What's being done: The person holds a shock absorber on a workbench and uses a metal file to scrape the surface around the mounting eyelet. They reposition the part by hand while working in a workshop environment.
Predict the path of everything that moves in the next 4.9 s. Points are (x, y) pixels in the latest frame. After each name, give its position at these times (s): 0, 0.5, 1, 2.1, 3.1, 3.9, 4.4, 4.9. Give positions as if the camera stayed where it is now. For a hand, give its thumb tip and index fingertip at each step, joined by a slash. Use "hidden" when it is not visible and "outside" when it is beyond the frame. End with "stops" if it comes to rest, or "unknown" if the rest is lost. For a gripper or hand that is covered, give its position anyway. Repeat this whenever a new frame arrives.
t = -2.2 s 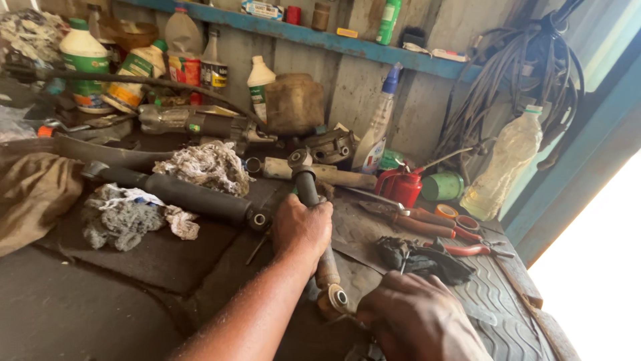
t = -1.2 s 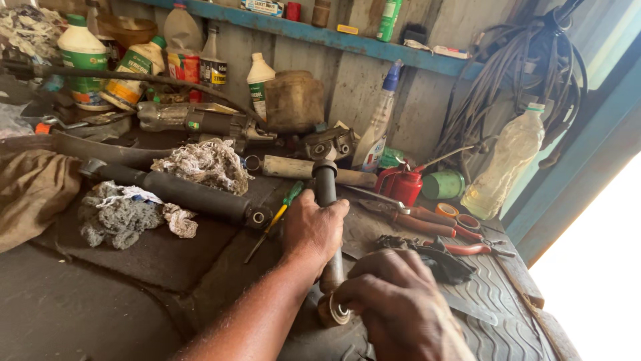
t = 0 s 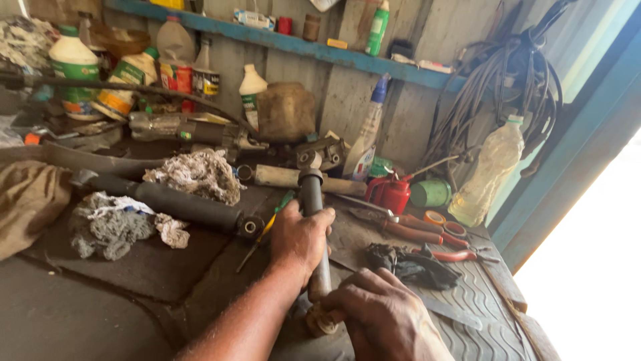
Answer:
grey shock absorber with rusty eyelet: (316, 241) (314, 234) (302, 228) (299, 228) (295, 228) (299, 225) (294, 224) (294, 226)
dark cleaning rag: (413, 267) (413, 267) (413, 267) (413, 267) (417, 232) (360, 281) (337, 273) (345, 288)
folded brown sandpaper: hidden hidden hidden (345, 252) (397, 250) stops
left hand: (333, 209)/(324, 213) (325, 203)/(322, 204) (306, 194)/(303, 196) (298, 194)/(295, 200) (298, 194)/(291, 203) (303, 193)/(283, 200) (300, 193)/(287, 202) (297, 192)/(282, 200)
right hand: (352, 316)/(332, 305) (348, 314)/(335, 305) (352, 301)/(348, 286) (357, 248)/(357, 243) (411, 236)/(414, 222) (345, 271)/(354, 272) (332, 302)/(337, 273) (333, 278)/(354, 276)

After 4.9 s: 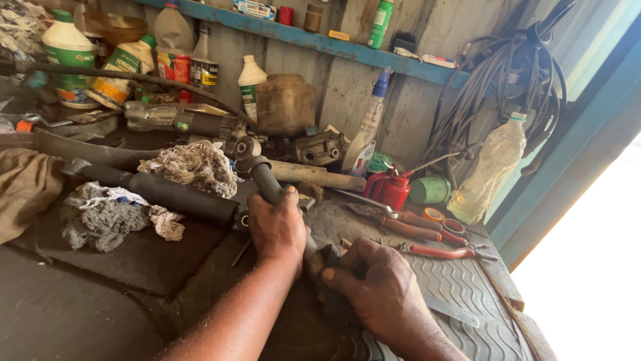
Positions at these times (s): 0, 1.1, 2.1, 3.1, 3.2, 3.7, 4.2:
dark cleaning rag: (339, 286) (379, 252) (334, 263) (327, 274) (328, 268) (323, 283) (324, 307)
left hand: (293, 186)/(278, 193) (281, 178)/(286, 187) (279, 166)/(296, 186) (272, 164)/(295, 186) (261, 161)/(297, 182) (248, 166)/(280, 180) (265, 164)/(276, 179)
right hand: (326, 274)/(349, 273) (379, 246)/(384, 244) (318, 288)/(336, 259) (328, 254)/(339, 251) (330, 252)/(341, 246) (321, 309)/(339, 295) (311, 325)/(329, 285)

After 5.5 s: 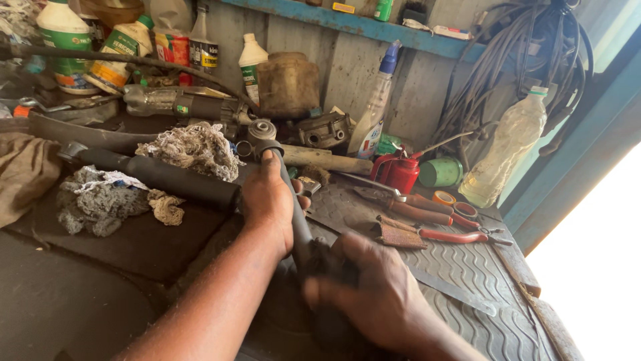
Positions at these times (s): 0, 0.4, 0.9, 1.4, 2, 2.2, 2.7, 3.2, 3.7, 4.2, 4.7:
grey shock absorber with rusty eyelet: (292, 213) (294, 208) (288, 200) (304, 200) (276, 191) (277, 190) (284, 185) (280, 190) (271, 192) (275, 189) (277, 191)
dark cleaning rag: (329, 279) (410, 222) (323, 271) (343, 213) (324, 226) (324, 226) (341, 217) (351, 228) (328, 245) (346, 206) (346, 206)
long flat metal file blade: (441, 286) (441, 286) (441, 286) (402, 267) (366, 250) (372, 243) (377, 241) (410, 242) (415, 251) (448, 239) (472, 181)
left hand: (270, 152)/(285, 166) (256, 132)/(295, 153) (267, 129)/(293, 149) (276, 122)/(309, 142) (225, 106)/(259, 118) (228, 103)/(261, 117) (245, 98)/(277, 115) (243, 104)/(275, 128) (238, 103)/(269, 135) (244, 100)/(274, 132) (247, 104)/(274, 131)
right hand: (308, 292)/(336, 266) (430, 199)/(416, 203) (319, 284)/(344, 271) (366, 216)/(357, 201) (369, 259)/(378, 246) (376, 254)/(380, 231) (408, 245)/(393, 233) (402, 256)/(399, 210) (451, 273)/(458, 265) (452, 270)/(442, 244) (478, 178)/(453, 167)

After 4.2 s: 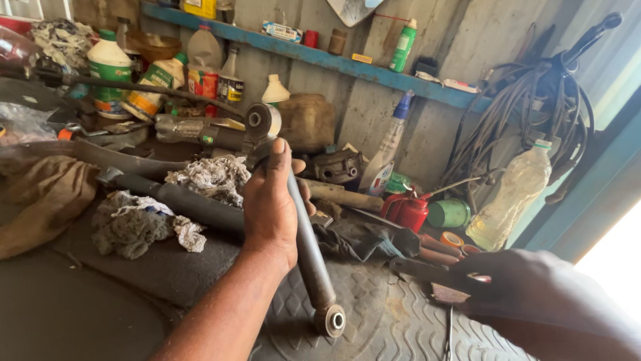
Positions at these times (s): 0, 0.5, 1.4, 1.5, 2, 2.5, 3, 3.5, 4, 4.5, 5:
grey shock absorber with rusty eyelet: (298, 223) (301, 225) (300, 235) (301, 232) (301, 232) (306, 235) (306, 233) (308, 236) (306, 236) (317, 242) (316, 245)
long flat metal file blade: (461, 283) (486, 233) (366, 350) (365, 343) (421, 349) (445, 356) (422, 355) (434, 358) (432, 360) (438, 354) (441, 347)
left hand: (279, 143)/(301, 170) (282, 146)/(301, 169) (309, 172)/(301, 178) (309, 172)/(301, 179) (308, 175)/(300, 182) (317, 184)/(305, 184) (318, 185)/(307, 185) (319, 186)/(309, 189) (318, 186)/(310, 190) (336, 193)/(324, 191) (334, 196)/(321, 194)
right hand: (464, 315)/(454, 287) (491, 230)/(467, 216) outside/(381, 359) outside (379, 351)/(383, 335) (364, 350)/(364, 336) (364, 341)/(359, 322) (368, 344)/(362, 327) (376, 344)/(371, 330) (376, 346)/(372, 332) (374, 341)/(370, 326)

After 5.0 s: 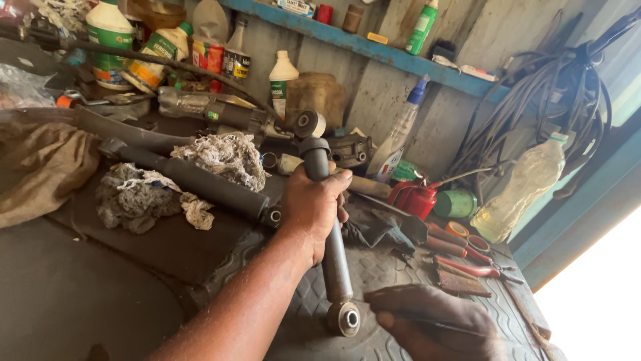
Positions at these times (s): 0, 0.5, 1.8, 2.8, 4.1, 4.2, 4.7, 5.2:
grey shock absorber with rusty eyelet: (329, 224) (333, 221) (314, 227) (323, 214) (330, 199) (331, 197) (338, 194) (339, 192)
long flat metal file blade: (456, 329) (455, 325) (526, 333) (469, 343) (533, 334) (529, 315) (514, 301) (499, 286)
left hand: (350, 175)/(336, 172) (353, 172)/(339, 168) (325, 182)/(317, 175) (342, 175)/(334, 165) (349, 165)/(335, 148) (353, 165)/(338, 147) (364, 167)/(348, 148) (366, 166)/(350, 148)
right hand: (385, 321)/(381, 306) (390, 318)/(386, 305) (389, 323)/(386, 308) (391, 324)/(390, 311) (408, 298)/(411, 290) (404, 294)/(405, 288) (409, 281)/(402, 285) (403, 277)/(391, 287)

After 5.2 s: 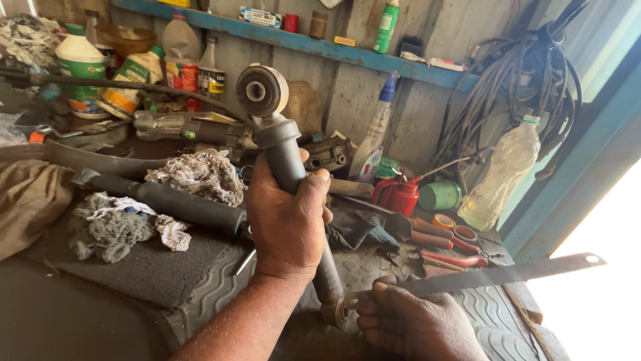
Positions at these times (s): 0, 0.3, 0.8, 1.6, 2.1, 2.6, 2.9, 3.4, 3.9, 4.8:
grey shock absorber with rusty eyelet: (301, 203) (302, 203) (292, 213) (294, 215) (290, 201) (289, 206) (287, 207) (287, 213) (292, 214) (294, 213)
long flat metal file blade: (479, 278) (459, 272) (497, 284) (513, 273) (488, 271) (482, 273) (489, 265) (509, 269) (522, 264) (525, 267)
left hand: (324, 172)/(308, 156) (328, 173)/(309, 155) (308, 173)/(293, 158) (305, 173)/(290, 162) (303, 174)/(290, 163) (302, 176)/(290, 166) (301, 177)/(287, 167) (302, 178)/(287, 166) (303, 175)/(290, 165) (304, 173)/(291, 164)
right hand: (384, 280)/(374, 291) (364, 295)/(357, 299) (385, 282)/(381, 288) (356, 296)/(362, 297) (360, 298)/(362, 295) (359, 298)/(361, 294) (358, 298)/(361, 295) (354, 302)/(358, 293) (347, 302)/(356, 297) (349, 314)/(357, 304)

